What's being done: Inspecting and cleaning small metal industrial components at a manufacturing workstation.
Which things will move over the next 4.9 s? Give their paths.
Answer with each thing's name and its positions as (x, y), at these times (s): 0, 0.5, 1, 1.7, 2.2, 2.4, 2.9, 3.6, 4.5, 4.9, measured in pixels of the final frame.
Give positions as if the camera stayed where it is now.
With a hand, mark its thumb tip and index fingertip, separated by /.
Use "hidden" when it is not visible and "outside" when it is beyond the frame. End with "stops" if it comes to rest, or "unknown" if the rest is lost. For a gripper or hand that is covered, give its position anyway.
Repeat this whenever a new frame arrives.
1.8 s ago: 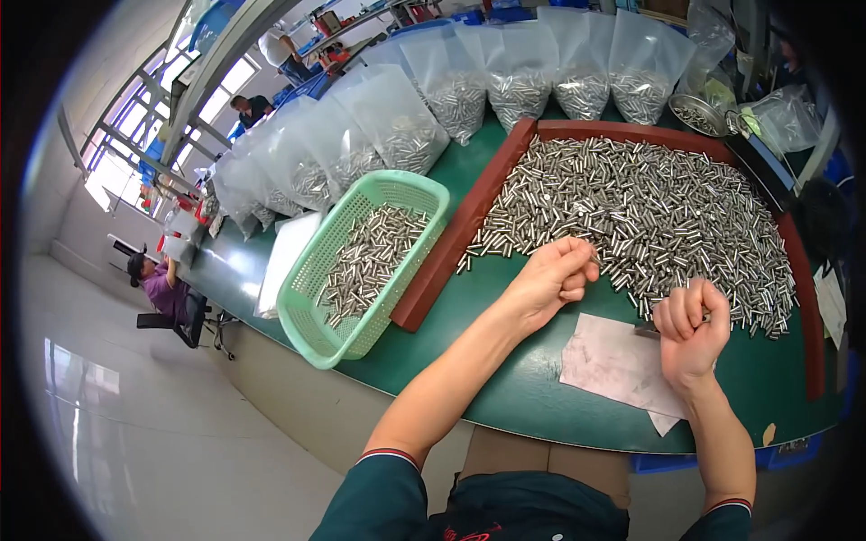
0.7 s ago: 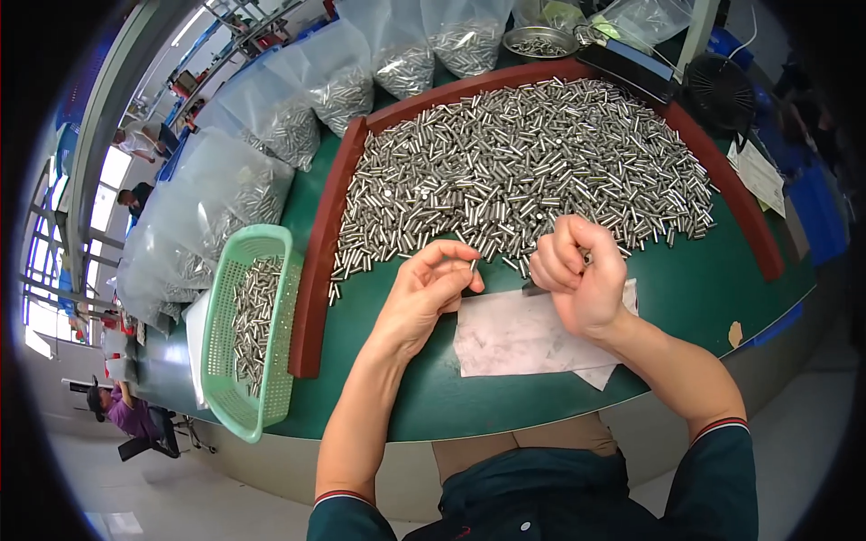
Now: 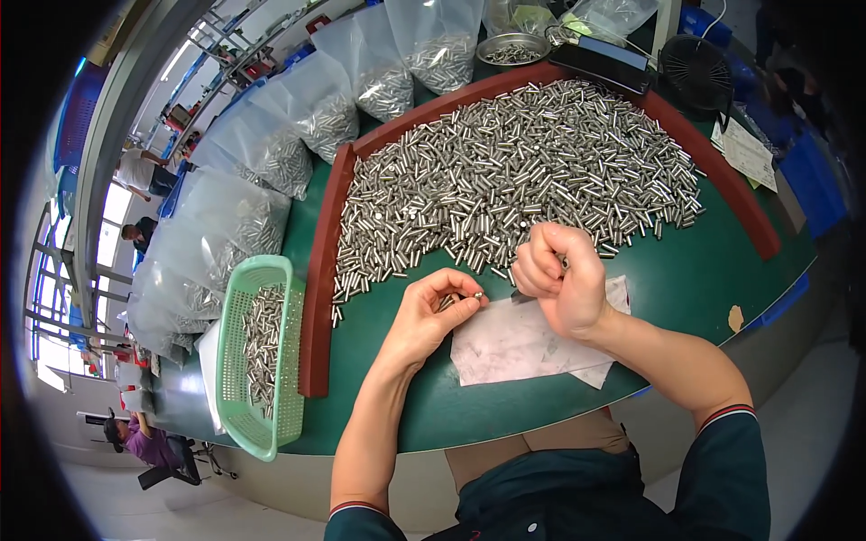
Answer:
flat metal scraper blade: (521, 298) (523, 295) (524, 293) (526, 289) (523, 289) (523, 291) (504, 304) (503, 304) (521, 296) (521, 295)
small steel pin: (479, 296) (464, 288) (445, 279) hidden hidden hidden hidden hidden hidden hidden
small steel pin: hidden hidden hidden hidden (494, 271) (493, 277) (499, 313) (498, 314) (443, 274) hidden
left hand: (477, 302)/(476, 296) (456, 283)/(464, 285) (434, 271)/(446, 272) (487, 282)/(481, 275) (478, 283)/(475, 274) (482, 283)/(477, 276) (484, 317)/(479, 316) (484, 318)/(477, 316) (433, 271)/(447, 264) (465, 278)/(455, 282)

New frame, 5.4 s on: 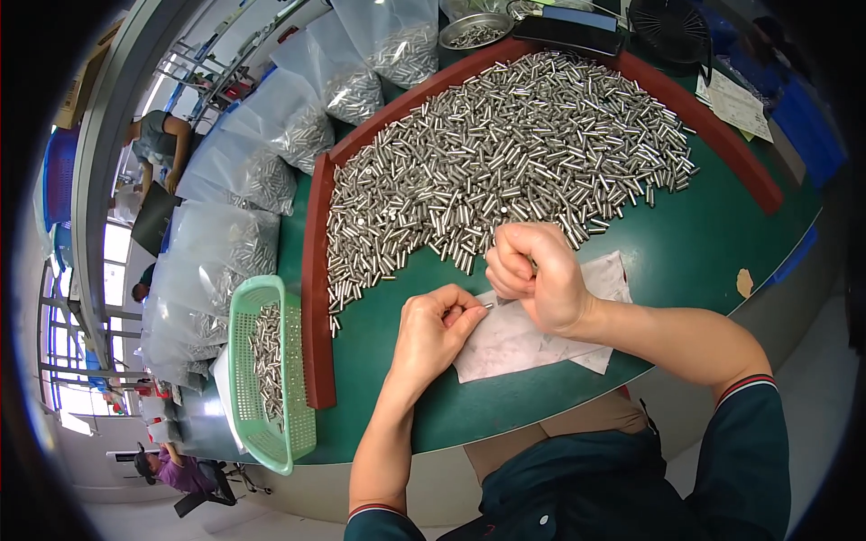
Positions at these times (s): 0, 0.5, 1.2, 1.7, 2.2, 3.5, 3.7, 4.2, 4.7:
flat metal scraper blade: (489, 298) hidden hidden (502, 286) (506, 281) (484, 295) (480, 297) (505, 288) (508, 282)
small steel pin: (489, 306) (487, 307) (488, 305) (440, 278) hidden hidden hidden hidden hidden
small steel pin: hidden hidden hidden hidden (469, 264) (488, 307) (487, 306) (457, 287) hidden
left hand: (476, 311)/(468, 314) (476, 312)/(468, 315) (482, 309)/(471, 309) (429, 278)/(444, 266) (469, 274)/(455, 271) (479, 312)/(471, 312) (477, 312)/(469, 314) (447, 286)/(459, 280) (414, 268)/(435, 278)

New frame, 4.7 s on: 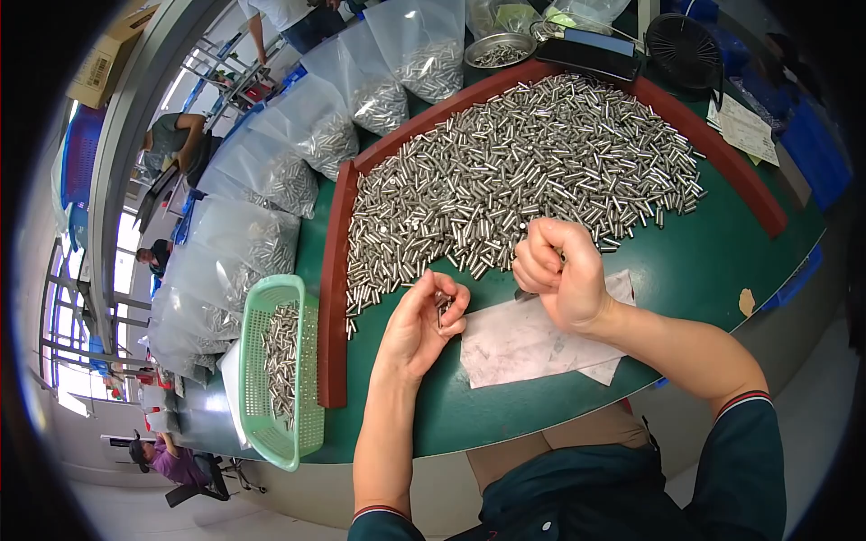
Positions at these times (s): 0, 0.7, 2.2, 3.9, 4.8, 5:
small steel pin: hidden (501, 303) hidden (447, 290) hidden hidden
small steel pin: hidden hidden hidden hidden (473, 272) (493, 304)
left hand: (434, 276)/(453, 288) (490, 311)/(489, 303) (492, 327)/(481, 326) (431, 280)/(451, 283) (462, 283)/(457, 279) (477, 309)/(472, 308)
right hand: (540, 223)/(557, 267) (540, 220)/(557, 264) (488, 270)/(517, 305) (534, 236)/(553, 279) (527, 235)/(546, 278) unknown

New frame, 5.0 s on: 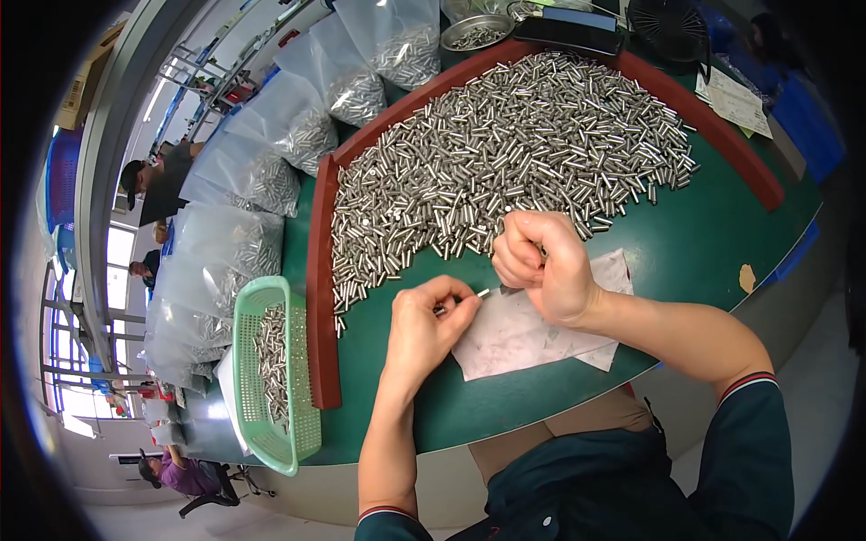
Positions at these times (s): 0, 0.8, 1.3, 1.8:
flat metal scraper blade: (504, 291) (491, 299) (486, 297) (507, 289)
small steel pin: (483, 292) (495, 308) (481, 297) (446, 276)
left hand: (467, 298)/(461, 297) (480, 314)/(473, 316) (467, 305)/(460, 311) (435, 281)/(442, 270)

